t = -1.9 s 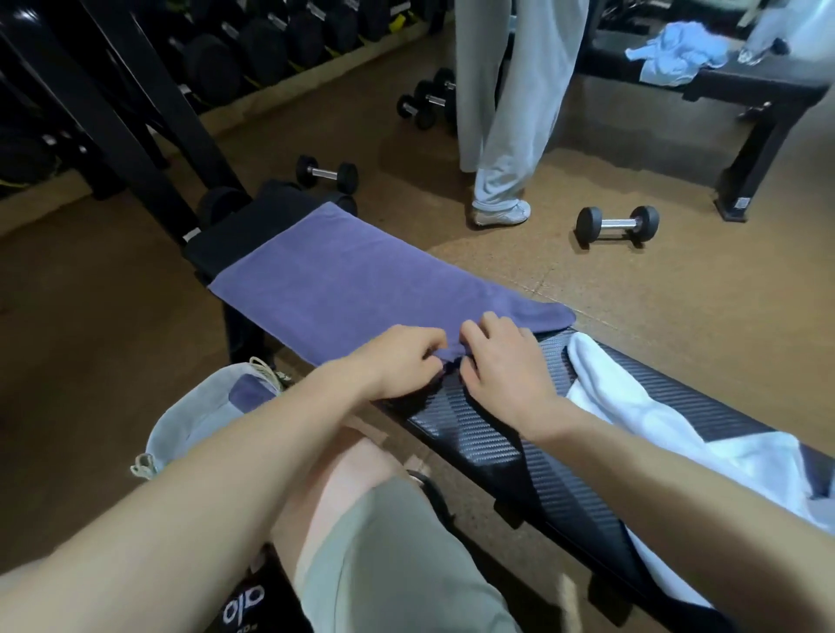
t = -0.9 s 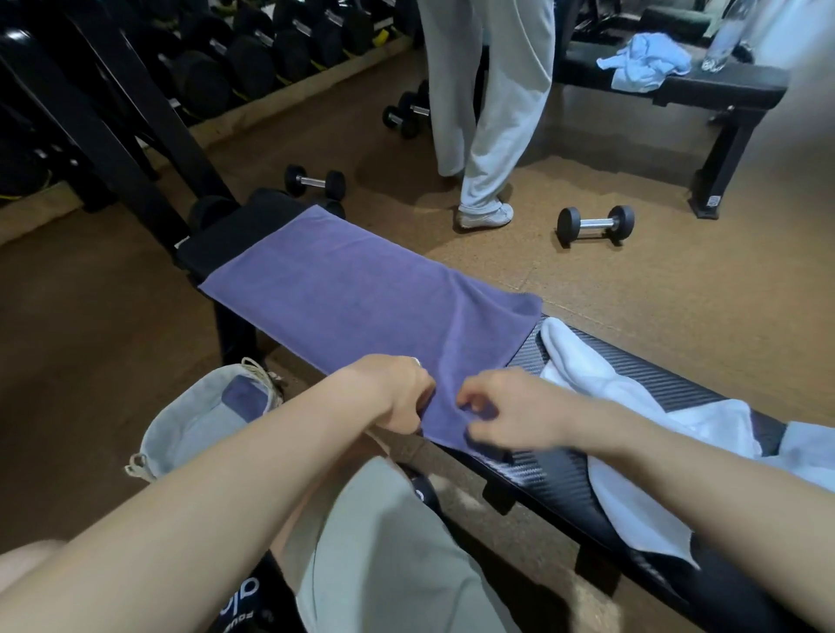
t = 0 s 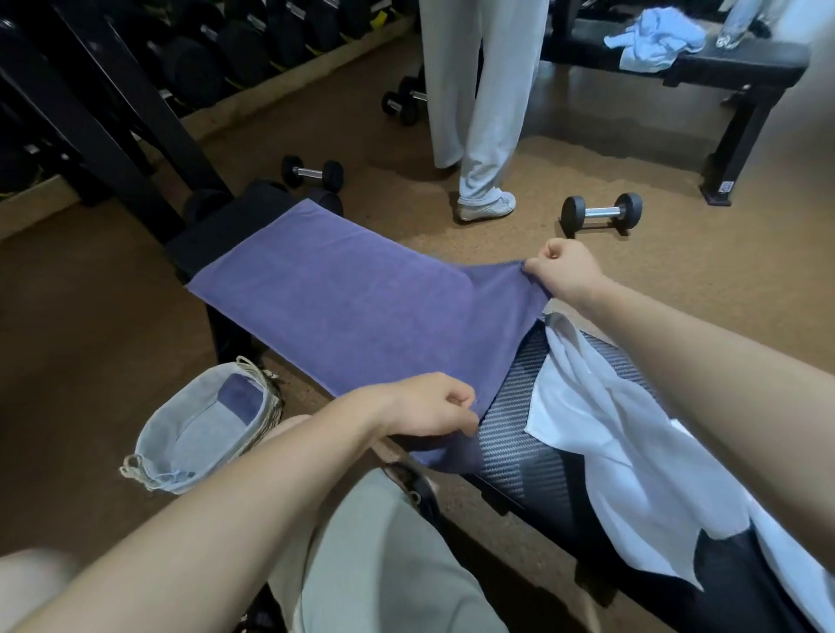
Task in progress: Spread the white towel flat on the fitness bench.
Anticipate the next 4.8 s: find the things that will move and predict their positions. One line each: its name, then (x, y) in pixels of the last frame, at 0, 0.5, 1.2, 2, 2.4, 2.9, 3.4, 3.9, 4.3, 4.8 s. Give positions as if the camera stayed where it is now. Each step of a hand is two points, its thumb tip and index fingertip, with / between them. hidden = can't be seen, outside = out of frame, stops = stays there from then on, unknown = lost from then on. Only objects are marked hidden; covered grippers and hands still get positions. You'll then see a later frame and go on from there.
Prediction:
purple towel: (378, 317) (381, 327) (367, 334) (345, 310) (339, 305) (338, 303) (343, 313) (345, 316) (342, 310) (339, 297)
left hand: (477, 429)/(455, 420) (373, 349)/(364, 344) (203, 280)/(192, 285) (163, 252)/(142, 240) (257, 257)/(225, 235) (219, 245)/(182, 230) (220, 251)/(180, 237) (222, 252)/(182, 238) (317, 270)/(295, 244) (408, 400)/(380, 355)
right hand: (526, 267)/(537, 269) (492, 294)/(492, 271) (309, 203)/(305, 197) (289, 182)/(287, 182) (242, 230)/(232, 219) (243, 229)/(240, 212) (281, 193)/(297, 196) (285, 192)/(298, 195) (318, 247)/(318, 229) (426, 327)/(429, 304)

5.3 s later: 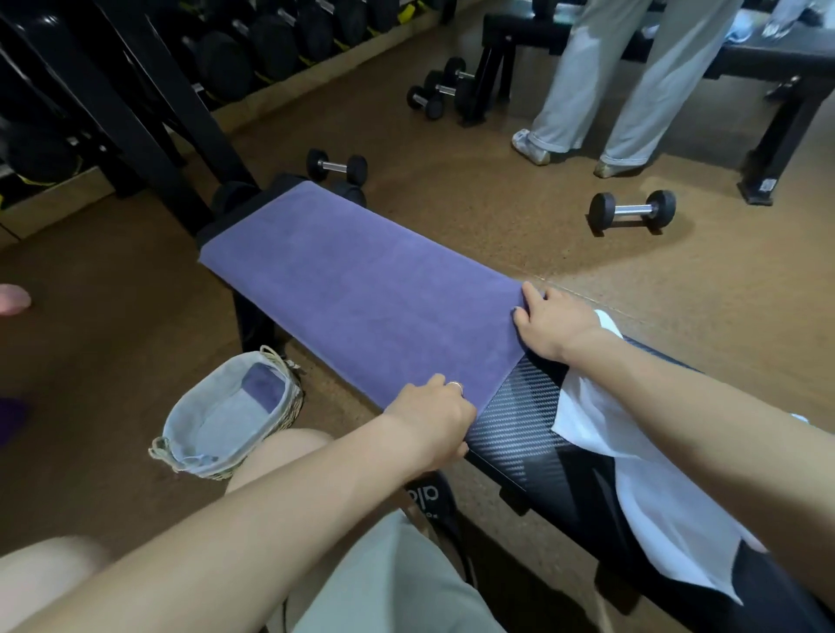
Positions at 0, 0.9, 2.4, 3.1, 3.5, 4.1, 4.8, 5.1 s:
purple towel: (372, 300) (374, 298) (372, 294) (372, 294) (357, 279) (330, 255) (321, 269) (317, 260)
left hand: (460, 433)/(453, 420) (433, 410)/(430, 413) (496, 419)/(449, 405) (456, 427)/(460, 415) (420, 365)/(434, 361) (224, 249)/(233, 237) (198, 244)/(205, 242) (210, 243)/(213, 262)
right hand: (519, 307)/(529, 295) (467, 357)/(470, 317) (527, 294)/(548, 289) (556, 273)/(552, 267) (547, 268)/(543, 258) (396, 165)/(394, 159) (309, 181)/(311, 182) (316, 188)/(332, 193)

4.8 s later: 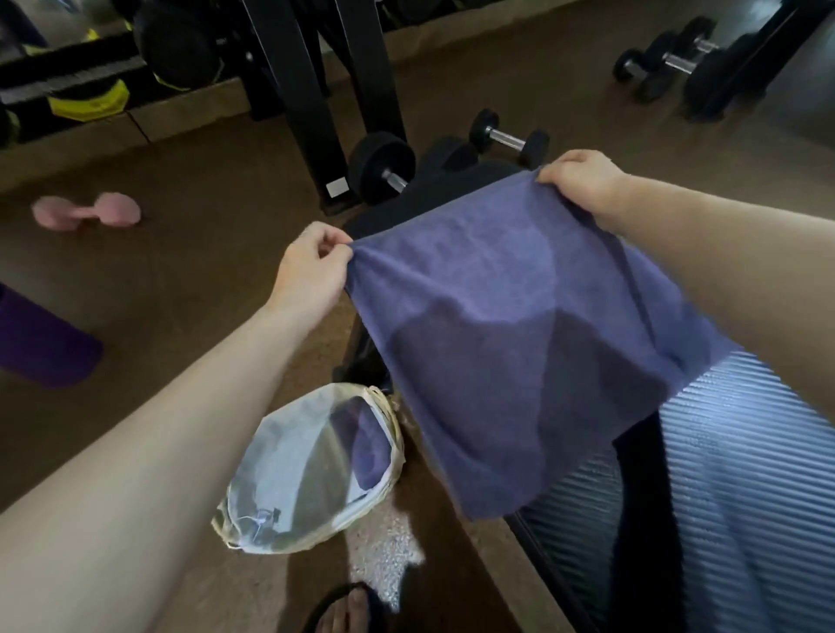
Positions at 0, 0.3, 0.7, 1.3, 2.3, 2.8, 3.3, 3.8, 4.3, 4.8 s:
purple towel: (515, 333) (522, 325) (534, 332) (782, 605) (735, 569) (744, 575) (758, 579) (822, 631) outside outside
left hand: (342, 247)/(353, 244) (367, 260)/(355, 279) (440, 443)/(458, 433) (566, 630)/outside (473, 395)/(477, 392) (466, 403)/(476, 410) (458, 404)/(474, 409) (444, 440)/(474, 445) unknown
right hand: (536, 176)/(534, 177) (562, 197)/(574, 208) (725, 327)/(731, 330) outside (788, 362)/(784, 347) (780, 356)/(783, 351) (832, 334)/outside outside unknown

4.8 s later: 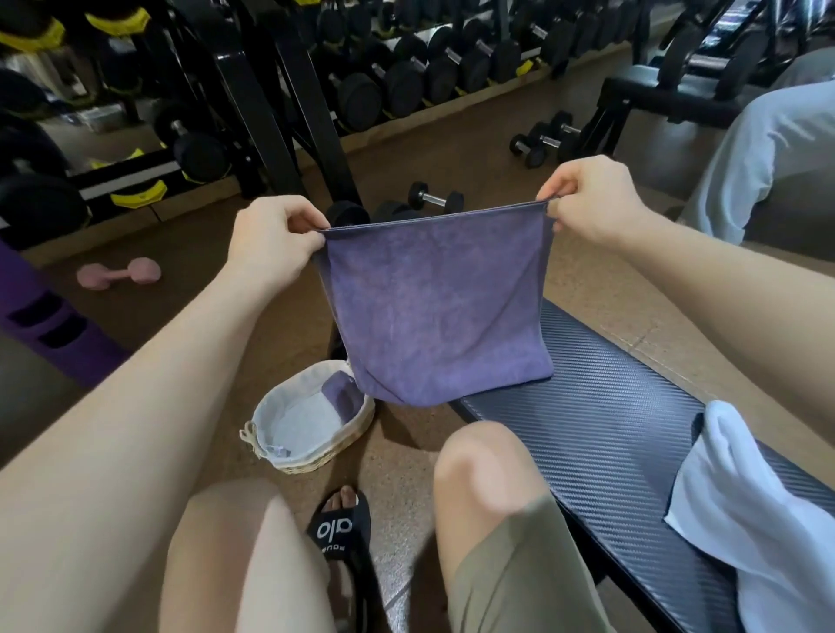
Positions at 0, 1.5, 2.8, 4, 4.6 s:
purple towel: (441, 303) (499, 349) (501, 349) (502, 355) (500, 366)
left hand: (317, 229)/(327, 226) (378, 373)/(388, 374) (548, 457)/(552, 461) (514, 399)/(500, 339) (461, 297)/(458, 273)
right hand: (562, 207)/(542, 202) (566, 461)/(564, 455) (557, 355)/(566, 326) (531, 340)/(530, 316) (532, 345)/(535, 322)

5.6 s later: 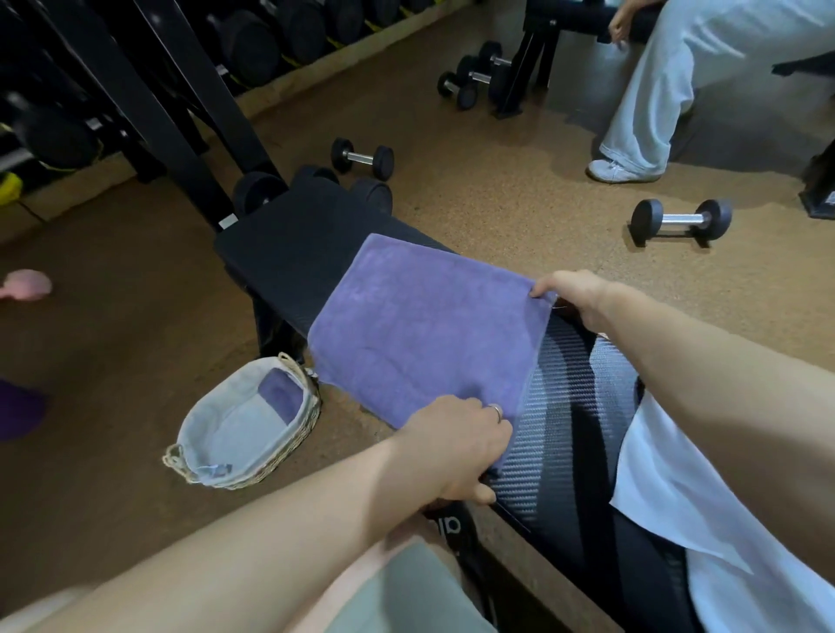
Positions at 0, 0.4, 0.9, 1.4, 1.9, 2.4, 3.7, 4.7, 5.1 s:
purple towel: (431, 333) (434, 334) (451, 334) (460, 353) (461, 345) (456, 346) (457, 346) (449, 341) (448, 343)
left hand: (491, 487)/(486, 435) (515, 465)/(491, 433) (485, 460)/(490, 447) (482, 455)/(457, 449) (331, 351)/(325, 362) (327, 357)/(319, 357) (365, 370)/(355, 369) (508, 481)/(493, 444) (525, 481)/(509, 447)
right hand: (529, 297)/(539, 297) (546, 295)/(552, 290) (591, 300)/(592, 296) (597, 306)/(601, 304) (450, 441)/(462, 429) (446, 428)/(457, 438) (454, 451)/(421, 418) (557, 323)/(565, 291) (568, 325)/(586, 323)

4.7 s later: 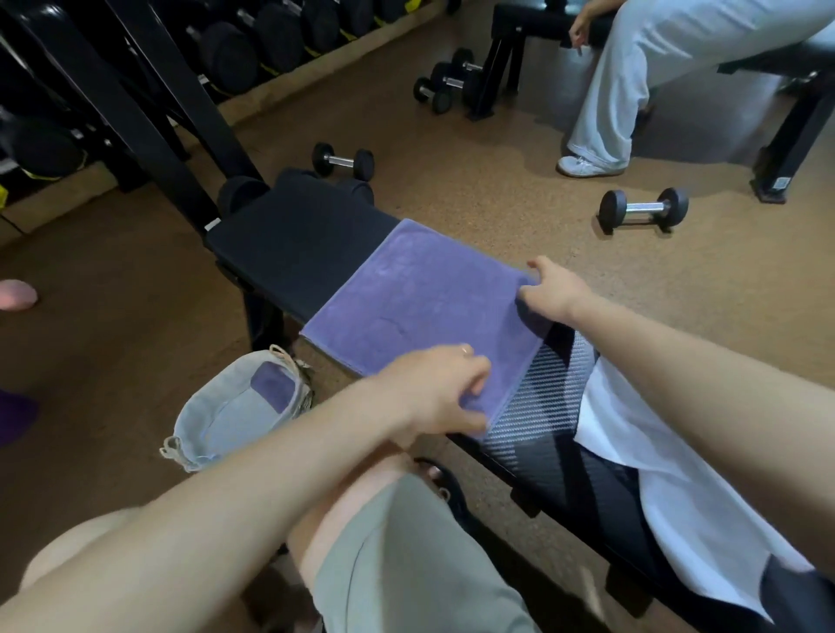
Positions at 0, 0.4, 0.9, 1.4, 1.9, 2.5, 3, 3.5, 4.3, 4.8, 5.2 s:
purple towel: (428, 311) (428, 315) (432, 317) (412, 289) (393, 292) (392, 302) (389, 303) (396, 299) (373, 282) stops
left hand: (483, 422)/(469, 392) (499, 427)/(485, 401) (472, 419)/(483, 394) (381, 329)/(372, 345) (303, 323)/(317, 327) (295, 317)/(303, 335) (301, 327)/(302, 338) (316, 324)/(308, 324) (344, 345)/(327, 341) (328, 369)/(344, 343) (333, 337)/(337, 335)
right hand: (525, 292)/(532, 266) (535, 294)/(551, 293) (561, 294)/(565, 290) (513, 213)/(513, 212) (418, 213)/(417, 215) (421, 214)/(424, 217) (415, 217)/(419, 220) (437, 234)/(443, 231) (380, 267)/(367, 265) (401, 364)/(390, 310) (411, 366)/(393, 307)

